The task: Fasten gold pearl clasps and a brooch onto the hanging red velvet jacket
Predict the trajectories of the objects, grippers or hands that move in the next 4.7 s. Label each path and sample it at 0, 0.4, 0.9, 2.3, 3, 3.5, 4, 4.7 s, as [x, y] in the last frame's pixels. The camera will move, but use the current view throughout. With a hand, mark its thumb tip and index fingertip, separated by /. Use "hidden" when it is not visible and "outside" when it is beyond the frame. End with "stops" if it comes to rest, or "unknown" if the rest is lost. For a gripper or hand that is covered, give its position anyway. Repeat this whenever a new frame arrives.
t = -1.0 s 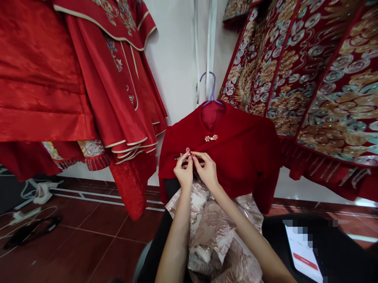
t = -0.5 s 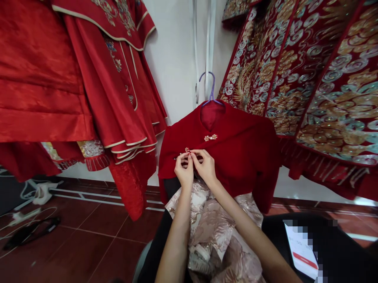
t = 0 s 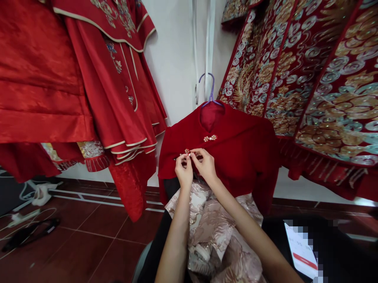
left hand: [188, 157]/[189, 156] [188, 160]/[188, 155] [184, 162]/[185, 168] [187, 176]/[190, 173] [190, 175]/[190, 171] [188, 176]/[190, 173] [187, 175]/[191, 176] [188, 175]/[192, 173]
right hand: [193, 154]/[191, 152] [198, 168]/[201, 157] [201, 176]/[204, 171] [192, 175]/[193, 173] [195, 174]/[196, 173] [194, 175]/[195, 174] [195, 176]/[195, 174] [199, 172]/[200, 172]

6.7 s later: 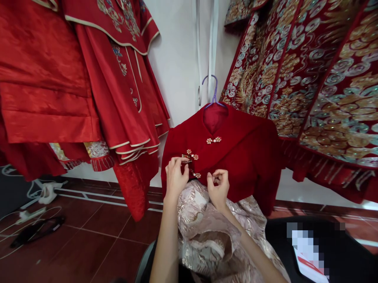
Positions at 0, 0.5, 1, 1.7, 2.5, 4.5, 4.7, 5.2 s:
red velvet jacket: [224, 156] [224, 154] [224, 155] [224, 154] [225, 155] [222, 138] [172, 164] [172, 164]
pink and gold brocade dress: [217, 236] [217, 236] [217, 236] [217, 236] [217, 236] [217, 236] [223, 220] [223, 218]
left hand: [186, 167]/[189, 162] [194, 176]/[194, 172] [195, 174]/[194, 172] [194, 152]/[196, 151] [216, 143]/[216, 139] [180, 121]/[174, 127] [186, 122]/[174, 129] [180, 130]/[175, 130]
right hand: [208, 173]/[212, 175] [201, 176]/[203, 172] [199, 177]/[201, 175] [202, 178]/[204, 176] [210, 176]/[209, 180] [257, 101]/[257, 118] [255, 107]/[256, 122] [258, 123]/[259, 124]

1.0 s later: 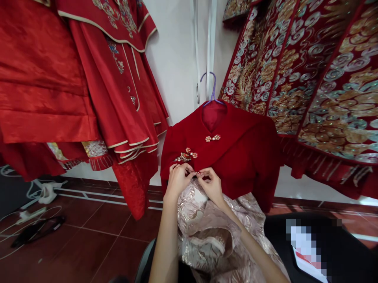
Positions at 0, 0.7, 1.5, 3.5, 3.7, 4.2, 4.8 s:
red velvet jacket: [223, 153] [223, 153] [225, 153] [221, 136] [172, 163] stops
pink and gold brocade dress: [217, 234] [217, 234] [217, 234] [217, 234] [222, 217] [222, 216] [222, 219]
left hand: [194, 173]/[193, 171] [193, 151]/[196, 149] [215, 142]/[215, 137] [179, 120]/[173, 126] [184, 120]/[173, 127] [179, 129]/[174, 129] [178, 147]/[182, 147]
right hand: [198, 176]/[201, 173] [202, 177]/[203, 175] [209, 174]/[208, 178] [256, 99]/[256, 116] [254, 104]/[256, 120] [258, 121]/[258, 122] [282, 167]/[277, 162]

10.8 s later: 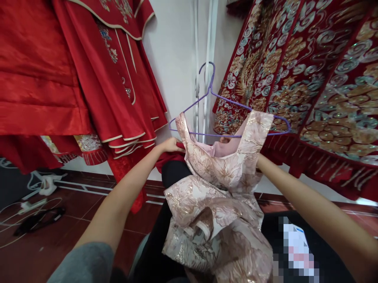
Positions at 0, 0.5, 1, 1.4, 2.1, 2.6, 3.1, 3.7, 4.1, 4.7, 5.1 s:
red velvet jacket: [172, 157] [210, 140] [221, 124] [219, 125] [225, 128] [219, 138] [220, 140] stops
left hand: [183, 151]/[182, 150] [178, 136]/[176, 137] [164, 108]/[164, 110] [184, 122]/[182, 121] [181, 127]/[179, 126] [207, 137]/[209, 129] [205, 139]/[208, 134] [205, 139]/[209, 136] [209, 140]/[210, 138] [210, 139]/[211, 139] [217, 143]/[216, 143]

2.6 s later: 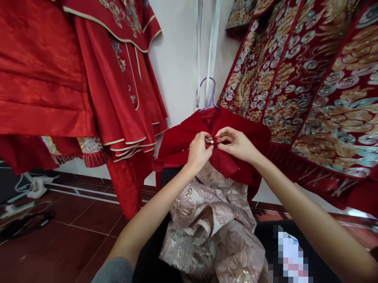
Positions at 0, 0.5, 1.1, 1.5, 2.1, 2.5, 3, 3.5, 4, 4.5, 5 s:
left hand: [207, 144]/[208, 136] [205, 146]/[208, 141] [205, 145]/[208, 143] [209, 147]/[209, 144] [209, 146]/[210, 146] [216, 150]/[215, 149] [182, 155]/[183, 153] [189, 160]/[184, 157] [188, 159]/[187, 155] [187, 158]/[188, 154] [185, 160]/[185, 158]
right hand: [218, 146]/[219, 137] [220, 144]/[216, 141] [216, 143]/[210, 142] [215, 142]/[208, 140] [212, 144]/[213, 140] [217, 146]/[214, 136] [226, 172]/[230, 166] [198, 169]/[202, 168] [190, 155]/[192, 156] [191, 155]/[191, 155] [206, 182]/[201, 178]

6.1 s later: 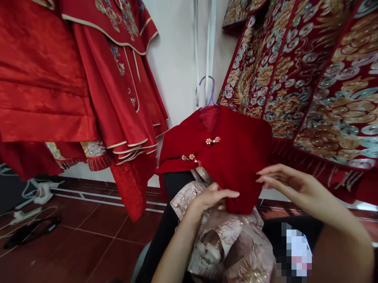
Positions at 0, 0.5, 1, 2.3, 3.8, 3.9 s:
left hand: [235, 190]/[234, 190] [255, 220]/[249, 209] [200, 171]/[202, 167] [183, 181]/[185, 184] [188, 178]/[188, 174] [188, 179]/[189, 175]
right hand: [268, 182]/[260, 176] [273, 178]/[268, 174] [208, 185]/[211, 176] [209, 177]/[209, 175] [192, 172]/[191, 172] [192, 172]/[191, 172]

